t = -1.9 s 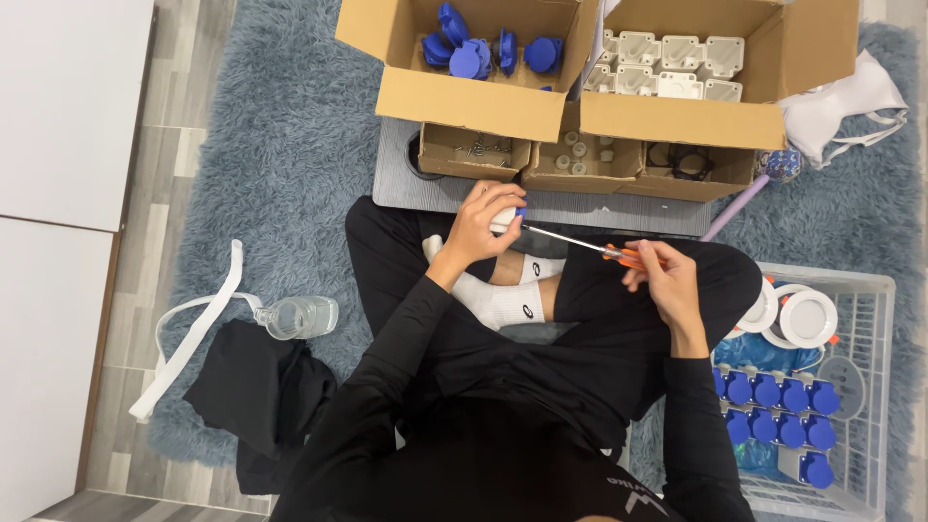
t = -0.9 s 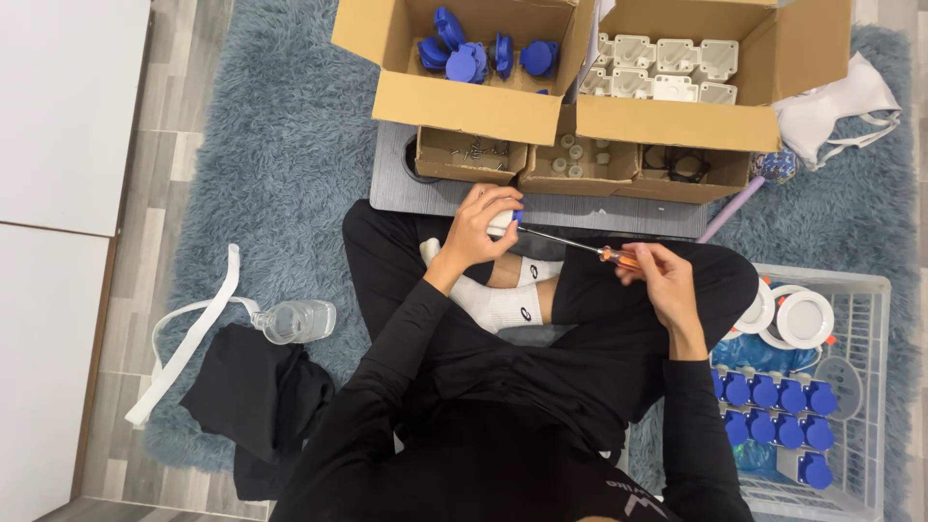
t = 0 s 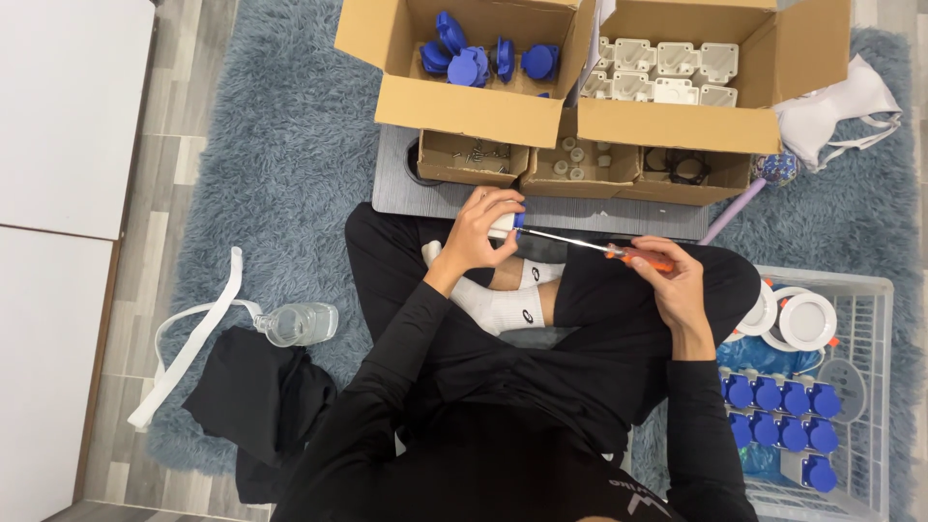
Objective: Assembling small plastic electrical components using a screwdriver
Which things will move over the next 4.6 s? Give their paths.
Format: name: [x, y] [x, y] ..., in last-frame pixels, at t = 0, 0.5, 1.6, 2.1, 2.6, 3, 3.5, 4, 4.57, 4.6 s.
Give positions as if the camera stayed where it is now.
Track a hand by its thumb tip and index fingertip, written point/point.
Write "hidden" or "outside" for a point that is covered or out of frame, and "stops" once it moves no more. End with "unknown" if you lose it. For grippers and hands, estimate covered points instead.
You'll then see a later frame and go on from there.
left hand: [518, 231]/[524, 212] [517, 232]/[524, 210] [473, 161]/[474, 165] [520, 233]/[517, 191] [520, 228]/[521, 195] [516, 234]/[522, 216] stops
right hand: [633, 258]/[638, 243] [645, 248]/[644, 242] [657, 253]/[653, 245] [656, 249]/[653, 233] [657, 247]/[653, 234] [657, 248]/[652, 238] [656, 251]/[650, 241] [654, 245]/[636, 243] [639, 252]/[635, 242] [642, 249]/[633, 243]

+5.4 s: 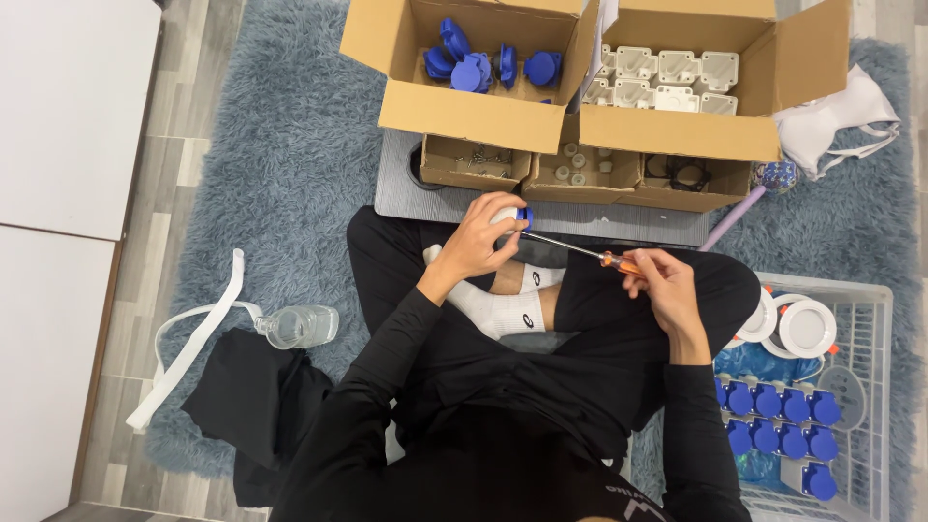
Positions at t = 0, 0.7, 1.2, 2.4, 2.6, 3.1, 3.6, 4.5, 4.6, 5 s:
orange-handled screwdriver: [602, 257] [603, 256] [601, 253] [605, 254] [608, 255] [610, 255] [615, 255] [620, 252] stops
left hand: [520, 233]/[521, 230] [517, 237]/[523, 229] [515, 236]/[523, 228] [517, 235]/[522, 228] [520, 234]/[523, 226] [522, 231]/[527, 227] [525, 231]/[527, 228] [505, 189]/[504, 188] [492, 173]/[492, 173] [509, 205]/[510, 195]
right hand: [640, 252]/[627, 251] [635, 255]/[635, 247] [639, 250]/[635, 245] [646, 258]/[640, 250] [648, 261]/[644, 254] [646, 263]/[645, 256] [649, 265]/[649, 257] stops

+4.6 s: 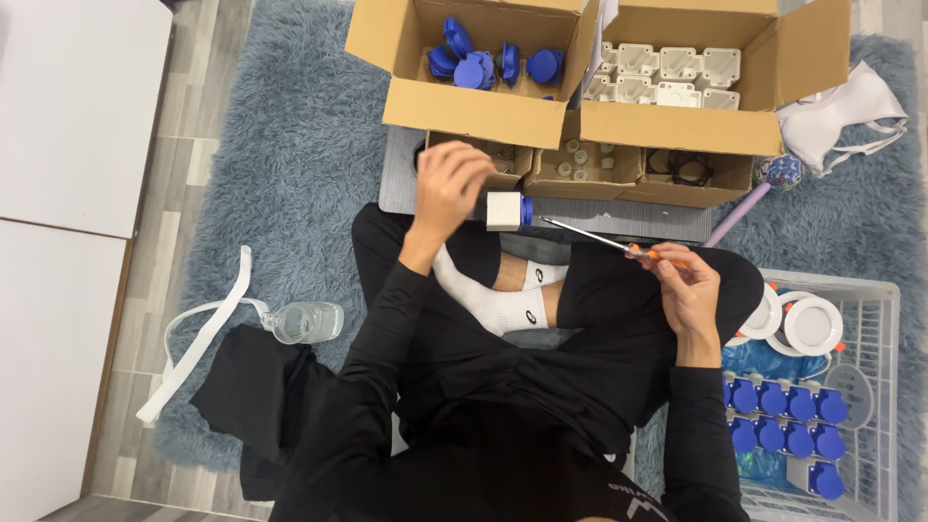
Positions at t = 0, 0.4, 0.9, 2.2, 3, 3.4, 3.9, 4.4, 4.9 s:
left hand: [495, 167]/[494, 167] [511, 199]/[513, 189] [522, 226]/[524, 185] [529, 232]/[527, 224] stops

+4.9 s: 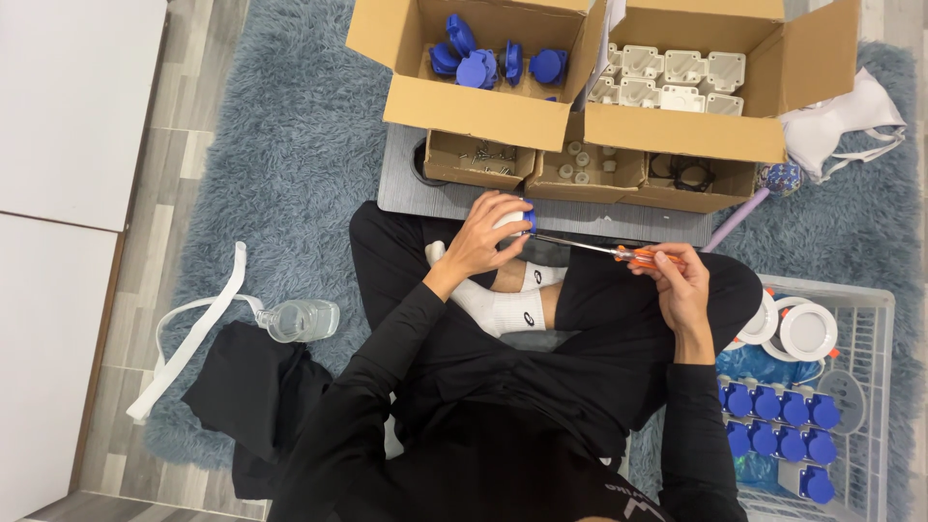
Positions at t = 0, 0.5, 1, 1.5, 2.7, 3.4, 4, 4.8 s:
orange-handled screwdriver: [613, 252] [615, 252] [612, 251] [610, 255] [612, 253] [620, 255] [587, 319] [549, 320]
left hand: [529, 234]/[533, 226] [530, 234]/[533, 226] [529, 235]/[533, 227] [525, 234]/[534, 226] [525, 234]/[533, 227] [530, 228]/[535, 225] [460, 158]/[457, 159] [511, 242]/[535, 224]
right hand: [663, 253]/[656, 246] [664, 252]/[657, 245] [648, 254]/[649, 244] [648, 249]/[642, 244] [654, 248]/[643, 245] [665, 252]/[653, 249] [609, 309]/[603, 304] [575, 318]/[563, 306]

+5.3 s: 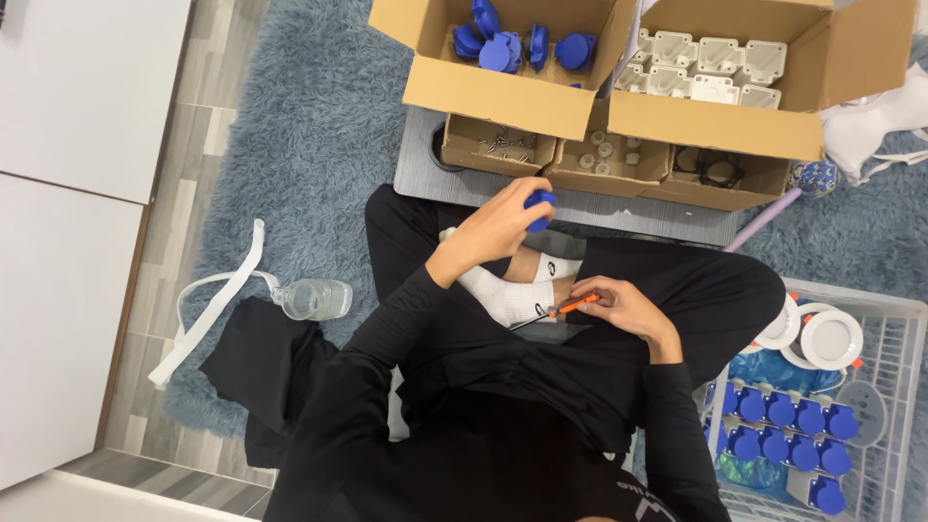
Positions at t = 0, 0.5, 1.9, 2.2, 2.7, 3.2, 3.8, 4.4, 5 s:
orange-handled screwdriver: [555, 312] [555, 311] [557, 302] [557, 302] [557, 302] [557, 302] [557, 302] [543, 315] [564, 330]
blue socket cover with black insert: [539, 209] [532, 202] [543, 292] [545, 291] [555, 277] [524, 252] [512, 241] [509, 240] [500, 247]
black rubber gasket ring: hidden hidden hidden [560, 291] [577, 278] [695, 241] hidden hidden hidden
left hand: [524, 229]/[544, 218] [526, 221]/[543, 206] [555, 312]/[549, 284] [557, 311]/[549, 280] [562, 296]/[551, 269] [538, 273]/[520, 245] [532, 262]/[510, 232] [517, 257]/[507, 228] [487, 242]/[505, 221]
right hand: [580, 309]/[573, 295] [579, 308]/[573, 294] [563, 273]/[555, 272] [563, 268]/[557, 270] [579, 257]/[575, 260] [682, 216]/[677, 216] [567, 286]/[564, 275] [551, 324]/[554, 322] [576, 340]/[575, 318]

